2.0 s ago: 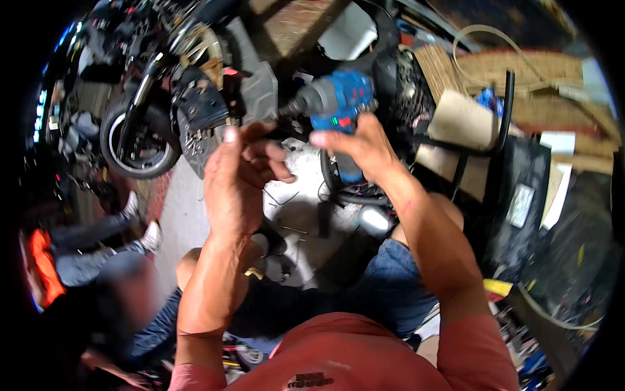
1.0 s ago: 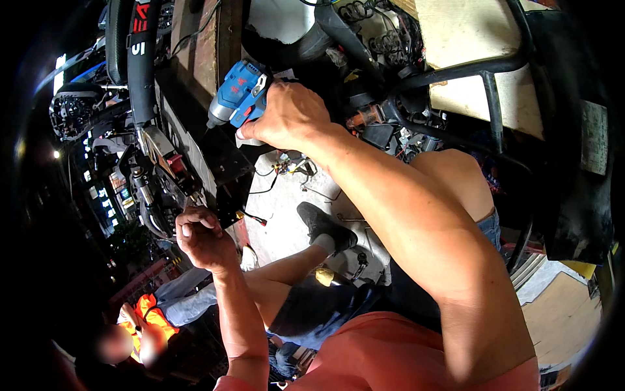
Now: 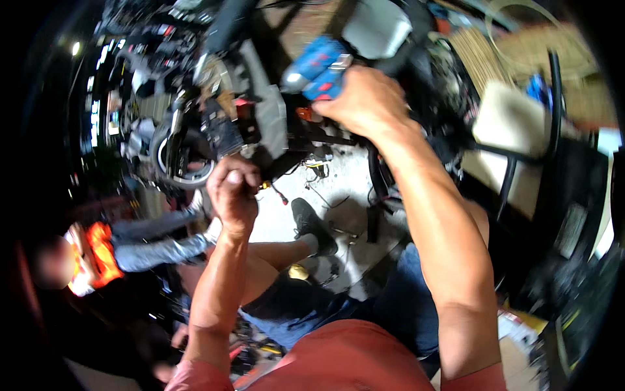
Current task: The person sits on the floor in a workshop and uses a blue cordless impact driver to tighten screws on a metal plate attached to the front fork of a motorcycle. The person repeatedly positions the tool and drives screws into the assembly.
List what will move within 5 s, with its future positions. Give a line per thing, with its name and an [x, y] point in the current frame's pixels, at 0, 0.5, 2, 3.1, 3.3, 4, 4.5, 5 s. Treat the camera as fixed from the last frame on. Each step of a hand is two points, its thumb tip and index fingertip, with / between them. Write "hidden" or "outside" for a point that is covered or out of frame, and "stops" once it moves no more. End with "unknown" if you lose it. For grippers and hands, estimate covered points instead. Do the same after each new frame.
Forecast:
blue cordless impact driver: [319, 70] [356, 59] [363, 54] [356, 57] [355, 58] [321, 66] [315, 67] [315, 68]
left hand: [231, 175]/[250, 176] [222, 167]/[227, 167] [234, 147]/[233, 141] [227, 145]/[228, 143] [206, 148]/[207, 148] [283, 168]/[287, 165] [265, 164]/[268, 160] [274, 154]/[267, 130]
right hand: [326, 109]/[348, 94] [345, 95]/[364, 74] [356, 94]/[360, 68] [349, 96]/[358, 72] [347, 95]/[359, 74] [328, 105]/[351, 85] stops

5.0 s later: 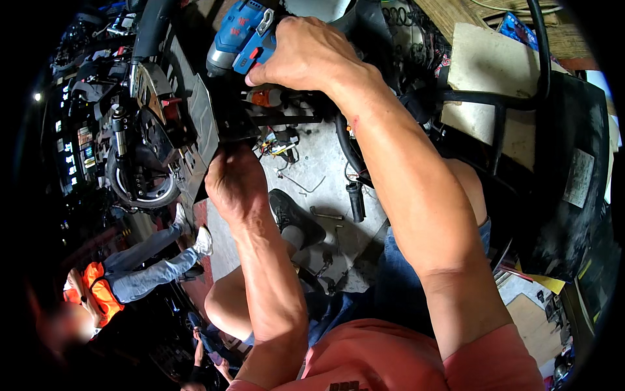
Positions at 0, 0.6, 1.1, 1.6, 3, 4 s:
blue cordless impact driver: [242, 41] [247, 44] [247, 51] [244, 51] [246, 47] [258, 42]
left hand: [216, 149]/[206, 124] [206, 162]/[209, 121] [179, 156]/[186, 114] [187, 146]/[192, 114] stops
right hand: [262, 81]/[285, 54] [264, 82]/[291, 54] [255, 74]/[283, 54] [254, 78]/[286, 61] [261, 77]/[289, 58] [277, 77]/[299, 57]

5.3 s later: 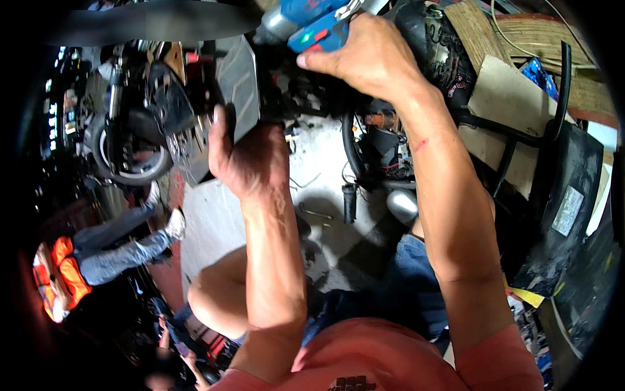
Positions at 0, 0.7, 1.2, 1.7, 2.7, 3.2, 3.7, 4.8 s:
blue cordless impact driver: [311, 22] [336, 6] [336, 17] [320, 18] [301, 23] [302, 23] [316, 25] [309, 25]
L-shaped metal socket wrench: [315, 212] [315, 212] [317, 210] [256, 181] [265, 174] [273, 171] [252, 179] [292, 136]
left hand: [211, 110]/[220, 77] [322, 220]/[319, 226] [326, 208]/[329, 212] [294, 194]/[304, 188] [283, 179]/[302, 180] [292, 176]/[310, 179] [271, 177]/[283, 171] [225, 120]/[230, 109]
right hand: [309, 61]/[336, 45] [313, 53]/[337, 38] [327, 52]/[335, 27] [319, 55]/[324, 33] outside/[316, 3] outside/[320, 7] [327, 36]/[324, 17] [310, 49]/[310, 30]

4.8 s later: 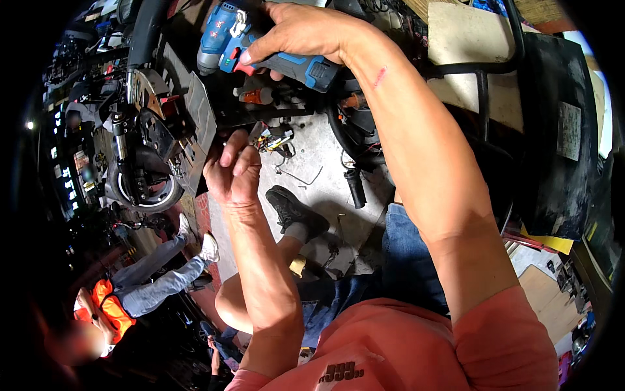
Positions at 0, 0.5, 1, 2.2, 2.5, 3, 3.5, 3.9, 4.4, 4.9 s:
blue cordless impact driver: [239, 47] [235, 46] [235, 46] [226, 41] [227, 40] [232, 42] [247, 28] [251, 20] [241, 27] [239, 12]
L-shaped metal socket wrench: [253, 136] hidden hidden hidden hidden hidden hidden hidden hidden [235, 141]
left hand: [205, 139]/[205, 129] [210, 139]/[215, 140] [206, 135]/[210, 139] [226, 130]/[237, 131] [229, 137]/[235, 144] [234, 138]/[241, 147] [246, 130]/[247, 126] [240, 117]/[249, 105] [248, 117]/[267, 110] [247, 154]/[247, 141]
right hand: [242, 65]/[246, 49] [243, 69]/[254, 33] [241, 69]/[251, 43] [252, 71]/[270, 29] [251, 73]/[273, 27] [256, 69]/[276, 28] [253, 65]/[259, 35] [256, 53]/[282, 37] [249, 55]/[276, 39] [255, 44]/[273, 27]

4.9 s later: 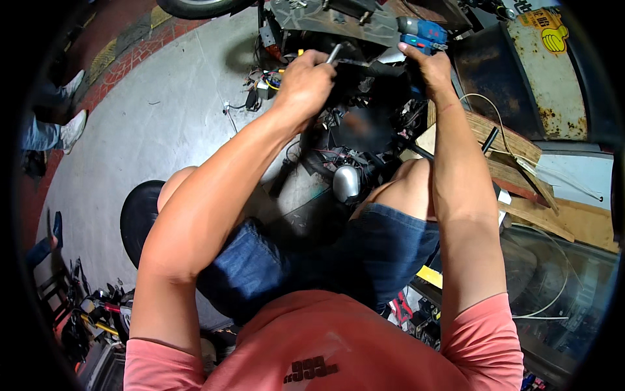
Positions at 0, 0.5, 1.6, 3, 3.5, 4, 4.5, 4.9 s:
blue cordless impact driver: [423, 35] [448, 50] [388, 72] [416, 61] [410, 60] [402, 64] [398, 65] [393, 57]
L-shaped metal socket wrench: [334, 54] [332, 65] [379, 56] [328, 65] [327, 56] [316, 62] [318, 63] [321, 59]
left hand: [330, 69]/[332, 63] [358, 80]/[343, 98] [369, 63]/[381, 39] [340, 57]/[354, 65] [344, 53]/[357, 72] [342, 54]/[344, 73] [342, 58]/[343, 75] [346, 65]/[344, 79]
right hand: [401, 47]/[410, 53] [428, 48]/[428, 51] [369, 115]/[373, 58] [398, 71]/[403, 79] [392, 68]/[395, 72] [387, 68]/[386, 72] [380, 71]/[379, 75] [374, 75]/[393, 73]

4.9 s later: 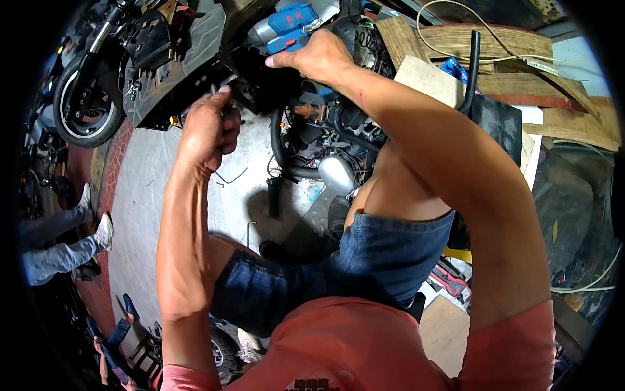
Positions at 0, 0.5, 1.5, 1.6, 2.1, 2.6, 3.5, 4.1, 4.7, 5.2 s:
blue cordless impact driver: [286, 29] [286, 26] [291, 26] [293, 26] [297, 29] [303, 27] [311, 32] [318, 30] [305, 28] [307, 29]
L-shaped metal socket wrench: [219, 88] [216, 91] [219, 90] [220, 90] [225, 89] [238, 83] [243, 94] [243, 94] [234, 92] [250, 76]
left hand: [225, 87]/[229, 104] [231, 90]/[224, 109] [237, 89]/[233, 106] [237, 89]/[234, 106] [243, 83]/[247, 104] [240, 80]/[258, 102] [131, 105]/[120, 95] [178, 65]/[141, 59] [230, 114]/[224, 128] [257, 90]/[248, 92]
right hand: [274, 65]/[305, 43] [281, 63]/[303, 52] [283, 60]/[303, 50] [284, 60]/[303, 49] [280, 60]/[306, 56] [290, 56]/[300, 50] [315, 49]/[318, 42] [322, 44]/[324, 31] [288, 63]/[296, 54] [298, 57]/[325, 64]

